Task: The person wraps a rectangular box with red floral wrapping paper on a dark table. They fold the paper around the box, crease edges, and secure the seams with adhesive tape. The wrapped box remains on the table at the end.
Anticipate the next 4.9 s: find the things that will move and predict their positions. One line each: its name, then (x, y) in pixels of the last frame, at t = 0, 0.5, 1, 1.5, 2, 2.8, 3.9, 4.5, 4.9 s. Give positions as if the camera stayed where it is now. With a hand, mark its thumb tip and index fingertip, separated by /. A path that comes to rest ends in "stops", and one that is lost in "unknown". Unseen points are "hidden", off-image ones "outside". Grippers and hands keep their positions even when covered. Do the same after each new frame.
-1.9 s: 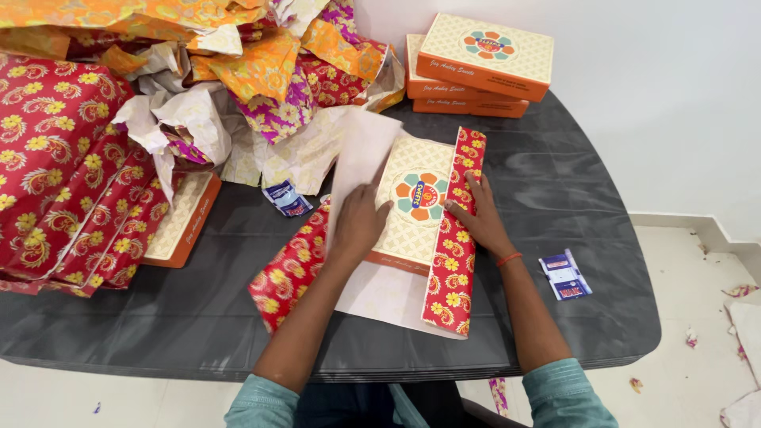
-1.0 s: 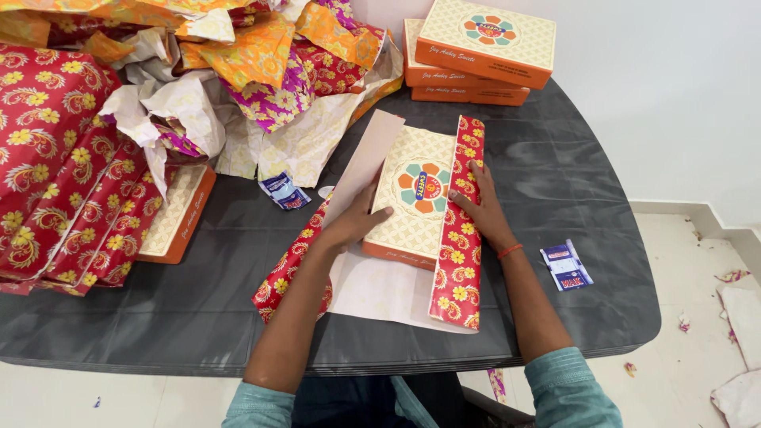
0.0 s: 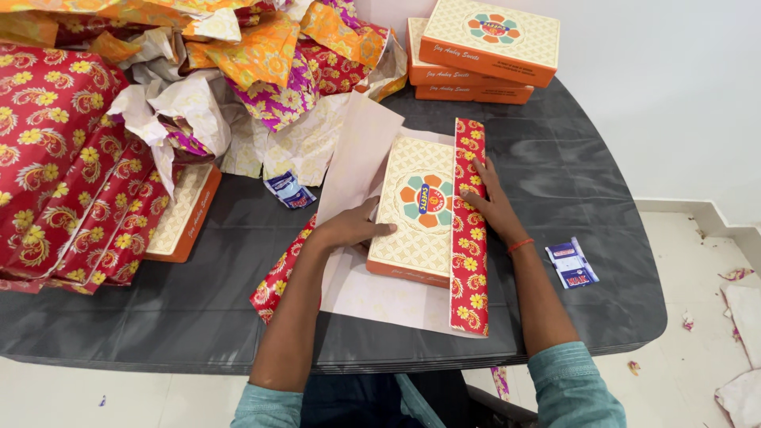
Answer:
cream and orange sweet box: (421, 207) (422, 210) (421, 209) (428, 203) (438, 222) (431, 219) (419, 233) hidden hidden
red floral wrapping paper sheet: (466, 232) (469, 232) (469, 232) (371, 212) (387, 213) (382, 210) (385, 196) (437, 213) (440, 204)
left hand: (396, 230)/(382, 202) (397, 239)/(384, 214) (394, 234)/(385, 211) (444, 299)/(482, 255) (444, 278)/(457, 276) (462, 267)/(463, 248) (383, 232)/(382, 218) (500, 177)/(494, 152) (513, 189)/(500, 175)
right hand: (462, 193)/(474, 159) (460, 193)/(461, 165) (458, 186)/(459, 162) (456, 179)/(462, 158) (476, 177)/(472, 155) (460, 185)/(461, 165) (458, 190)/(471, 166) (471, 189)/(478, 185) (538, 165)/(484, 175)

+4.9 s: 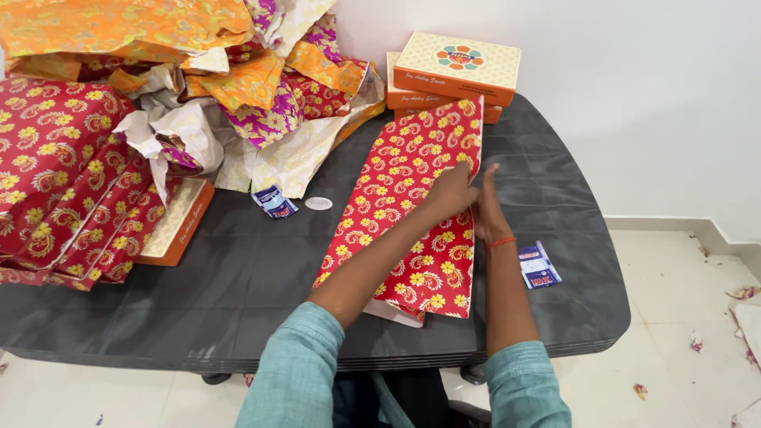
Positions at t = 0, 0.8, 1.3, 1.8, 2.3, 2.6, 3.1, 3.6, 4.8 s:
red floral wrapping paper sheet: (410, 208) (414, 218) (416, 223) (412, 216) (412, 216) (412, 215) (413, 215) stops
left hand: (475, 191)/(464, 180) (392, 175)/(373, 154) (400, 183)/(392, 161) (432, 262)/(432, 235) (386, 302)/(392, 306) (389, 312)/(382, 292) (382, 276)/(391, 272) (389, 262)/(386, 252) (391, 187)/(364, 154)
right hand: (494, 167)/(450, 181) (473, 182)/(463, 185) (473, 187)/(466, 191) (473, 187)/(467, 188) (474, 185)/(470, 187) (474, 185)/(468, 186) (474, 183)/(467, 182) (475, 184)/(468, 184) (472, 193)/(466, 197)

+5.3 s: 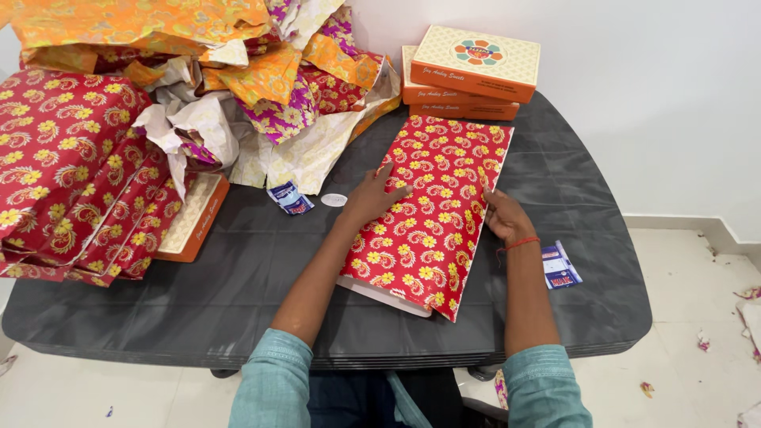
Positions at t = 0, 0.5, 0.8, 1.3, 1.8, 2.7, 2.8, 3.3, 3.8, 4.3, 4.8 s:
red floral wrapping paper sheet: (433, 214) (439, 180) (431, 177) (421, 176) (412, 198) stops
left hand: (410, 189)/(388, 163) (413, 175)/(409, 158) (422, 176)/(411, 146) (422, 201)/(420, 197) (338, 255)/(326, 246) (325, 225)/(318, 214) (367, 244)/(360, 211) (384, 234)/(384, 223) (422, 224)/(410, 211) (438, 225)/(444, 215) (434, 228)/(446, 210)
right hand: (486, 188)/(478, 189) (487, 125)/(478, 126) (414, 111)/(425, 118) (381, 186)/(387, 184) (377, 224)/(379, 221) (378, 225)/(380, 224) (378, 225)/(380, 222) (428, 243)/(432, 231) (454, 239)/(458, 236) stops

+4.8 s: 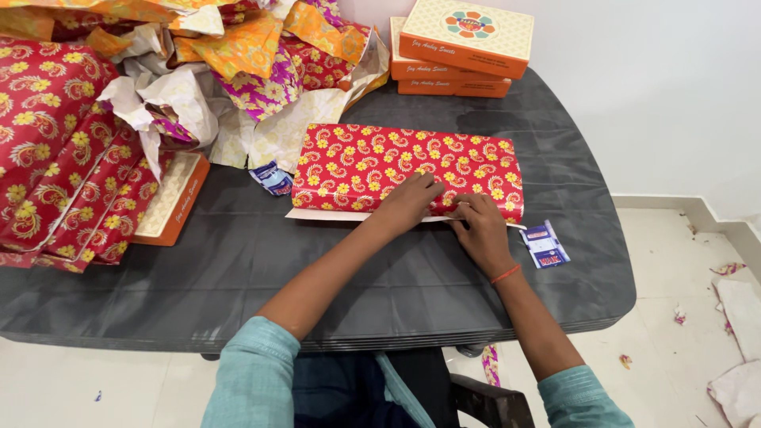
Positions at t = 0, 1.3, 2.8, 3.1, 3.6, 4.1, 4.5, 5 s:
crumpled blue glue sachet: (272, 178) (272, 178) (270, 187) (295, 159) (395, 204) (391, 200) (396, 203) (400, 208)
left hand: (429, 209)/(441, 190) (405, 208)/(401, 201) (270, 185)/(250, 182) (294, 159)/(292, 153) (392, 200)/(393, 199) (393, 205)/(385, 188) (399, 211)/(397, 199) (395, 212)/(398, 200)
right hand: (450, 220)/(457, 216) (410, 214)/(416, 205) (420, 215)/(421, 209) stops

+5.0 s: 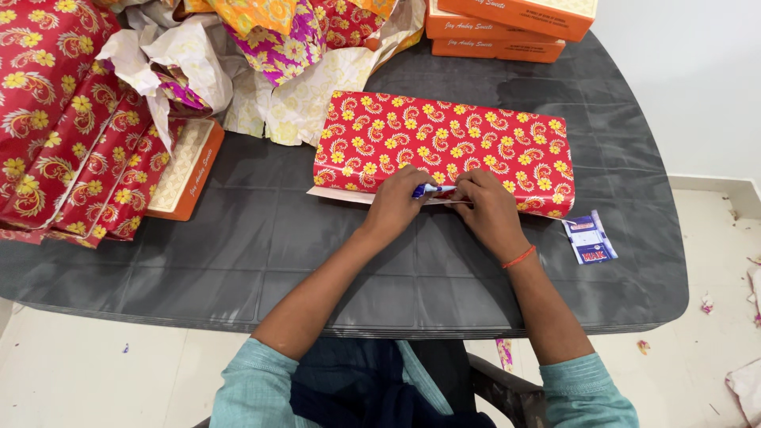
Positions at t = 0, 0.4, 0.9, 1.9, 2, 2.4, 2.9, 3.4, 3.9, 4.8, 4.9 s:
crumpled blue glue sachet: (433, 190) (434, 191) (433, 188) (279, 157) stops
left hand: (428, 194)/(431, 181) (429, 194)/(432, 183) (431, 192)/(430, 179) (411, 183)/(399, 127) (430, 205)/(430, 148) (436, 197)/(430, 146) (438, 193)/(426, 147) (432, 191)/(419, 159) (432, 163)/(427, 147) (352, 186)/(343, 179) (346, 180)/(335, 174)

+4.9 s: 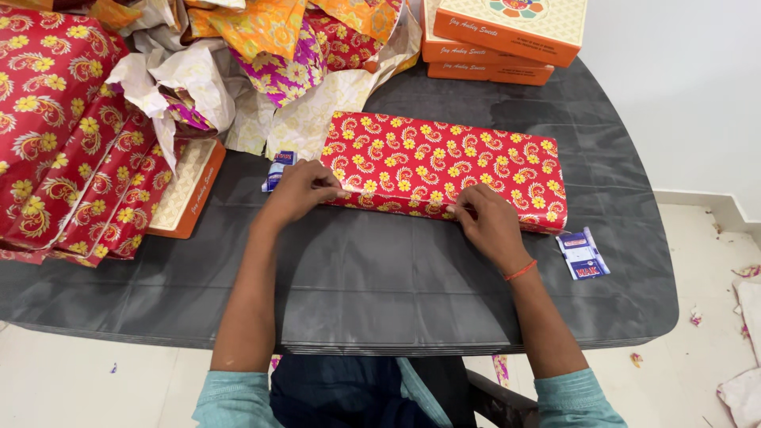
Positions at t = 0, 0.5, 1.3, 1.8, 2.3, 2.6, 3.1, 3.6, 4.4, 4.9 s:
left hand: (344, 196)/(333, 190) (330, 189)/(309, 191) (434, 236)/(437, 205) (434, 234)/(434, 201) (434, 237)/(433, 202) stops
right hand: (451, 208)/(462, 208) (454, 205)/(464, 203) (454, 201)/(458, 194) (457, 203)/(455, 190) (487, 217)/(495, 211) (497, 211)/(510, 208) (516, 205)/(537, 206) (439, 229)/(439, 203) (522, 240)/(540, 209) (446, 223)/(439, 192)

